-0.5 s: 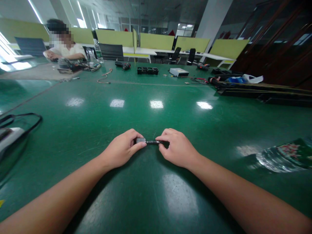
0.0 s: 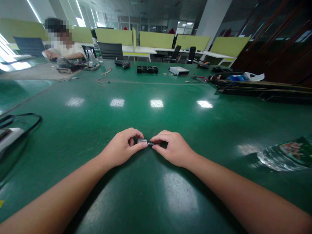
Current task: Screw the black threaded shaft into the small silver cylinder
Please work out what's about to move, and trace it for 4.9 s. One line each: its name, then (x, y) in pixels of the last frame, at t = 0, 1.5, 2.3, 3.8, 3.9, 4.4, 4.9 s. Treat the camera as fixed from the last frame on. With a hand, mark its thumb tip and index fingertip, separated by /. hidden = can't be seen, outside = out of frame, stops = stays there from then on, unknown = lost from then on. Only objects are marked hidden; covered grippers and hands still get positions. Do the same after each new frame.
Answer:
black threaded coil piece: (153, 144) (153, 144) (159, 141) (153, 143) stops
right hand: (155, 147)/(150, 144) (155, 147)/(152, 145) (159, 143)/(157, 142) (155, 146)/(149, 142) (154, 147)/(150, 142) (151, 148)/(148, 145) (152, 148)/(149, 145)

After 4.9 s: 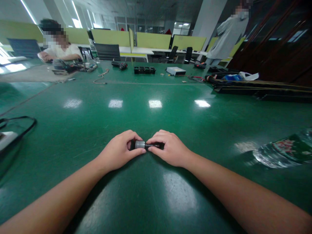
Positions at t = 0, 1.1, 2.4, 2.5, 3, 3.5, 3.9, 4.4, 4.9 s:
black threaded coil piece: (151, 145) (157, 142) (150, 144) (150, 144) (150, 146) (151, 146) (151, 147) (152, 146) (161, 142)
right hand: (149, 149)/(146, 146) (155, 145)/(155, 143) (151, 147)/(147, 144) (151, 147)/(147, 144) (150, 149)/(146, 143) (149, 150)/(147, 147) (151, 150)/(148, 148) (151, 150)/(151, 147) (158, 145)/(157, 144)

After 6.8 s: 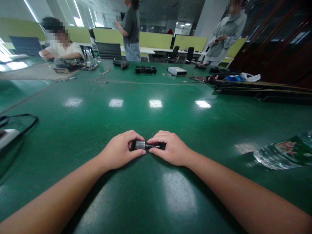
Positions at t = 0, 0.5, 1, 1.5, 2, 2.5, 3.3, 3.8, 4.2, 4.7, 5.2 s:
small silver cylinder with shaft: (142, 145) (142, 146) (141, 144) (139, 142) (138, 139) (138, 139) (140, 141) stops
black threaded coil piece: (152, 146) (152, 147) (155, 144) (160, 138) (161, 138) (160, 139) (149, 143) stops
left hand: (145, 152)/(144, 144) (145, 152)/(143, 145) (145, 150)/(142, 144) (144, 147)/(140, 141) (142, 145)/(141, 138) (142, 141)/(143, 137) (143, 145)/(144, 137) (144, 147)/(144, 140) stops
right hand: (150, 150)/(147, 146) (153, 150)/(149, 148) (153, 148)/(152, 146) (159, 140)/(156, 139) (158, 141)/(154, 139) (158, 141)/(154, 138) (153, 145)/(147, 138) (153, 147)/(146, 138) (152, 147)/(145, 139) (151, 146)/(145, 134) (154, 146)/(147, 136)

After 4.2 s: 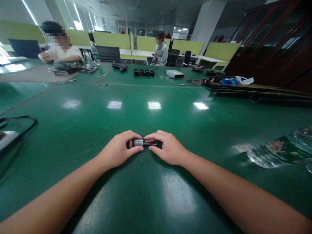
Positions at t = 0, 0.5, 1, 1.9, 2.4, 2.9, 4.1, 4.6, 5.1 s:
black threaded coil piece: (149, 144) (149, 144) (149, 144) (152, 142) (160, 139) (147, 143) (149, 145) stops
right hand: (150, 147)/(144, 140) (150, 147)/(144, 135) (152, 147)/(145, 137) (151, 145)/(148, 142) (158, 140)/(154, 138) (153, 144)/(146, 136) (149, 149)/(144, 143) (150, 148)/(145, 145) (150, 149)/(148, 145)

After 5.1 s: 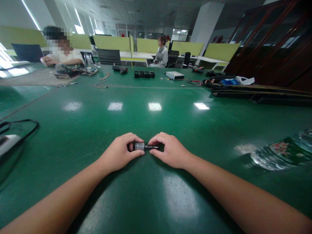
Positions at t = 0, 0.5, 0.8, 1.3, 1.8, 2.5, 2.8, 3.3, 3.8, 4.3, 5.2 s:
small silver cylinder with shaft: (141, 147) (140, 145) (138, 144) (138, 144) (139, 144) (138, 144) (140, 144) (138, 145) (132, 152) stops
black threaded coil piece: (151, 148) (157, 144) (161, 142) (157, 142) (149, 144) (148, 145) (148, 145) (146, 146) (140, 153) stops
left hand: (143, 152)/(143, 145) (143, 150)/(142, 143) (142, 148)/(140, 142) (141, 148)/(141, 142) (142, 149)/(141, 142) (141, 150)/(141, 142) (141, 150)/(141, 142) (141, 151)/(140, 143) (134, 159)/(134, 151) stops
right hand: (152, 151)/(149, 147) (156, 147)/(154, 146) (161, 143)/(158, 142) (155, 144)/(153, 143) (155, 149)/(148, 140) (156, 151)/(147, 138) (161, 141)/(154, 130) (166, 148)/(154, 136) (153, 156)/(142, 143) (147, 159)/(140, 149) (144, 157)/(138, 150)

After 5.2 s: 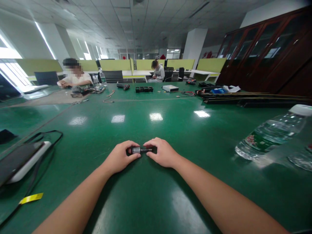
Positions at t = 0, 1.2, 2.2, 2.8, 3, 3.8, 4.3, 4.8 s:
black threaded coil piece: (146, 150) (147, 150) (157, 145) (154, 148) (146, 151) stops
right hand: (148, 154)/(143, 148) (148, 153)/(145, 151) (157, 148)/(153, 146) (153, 150)/(149, 148) (148, 152)/(145, 149) (148, 154)/(144, 151) (149, 154)/(145, 152) (151, 154)/(147, 152)

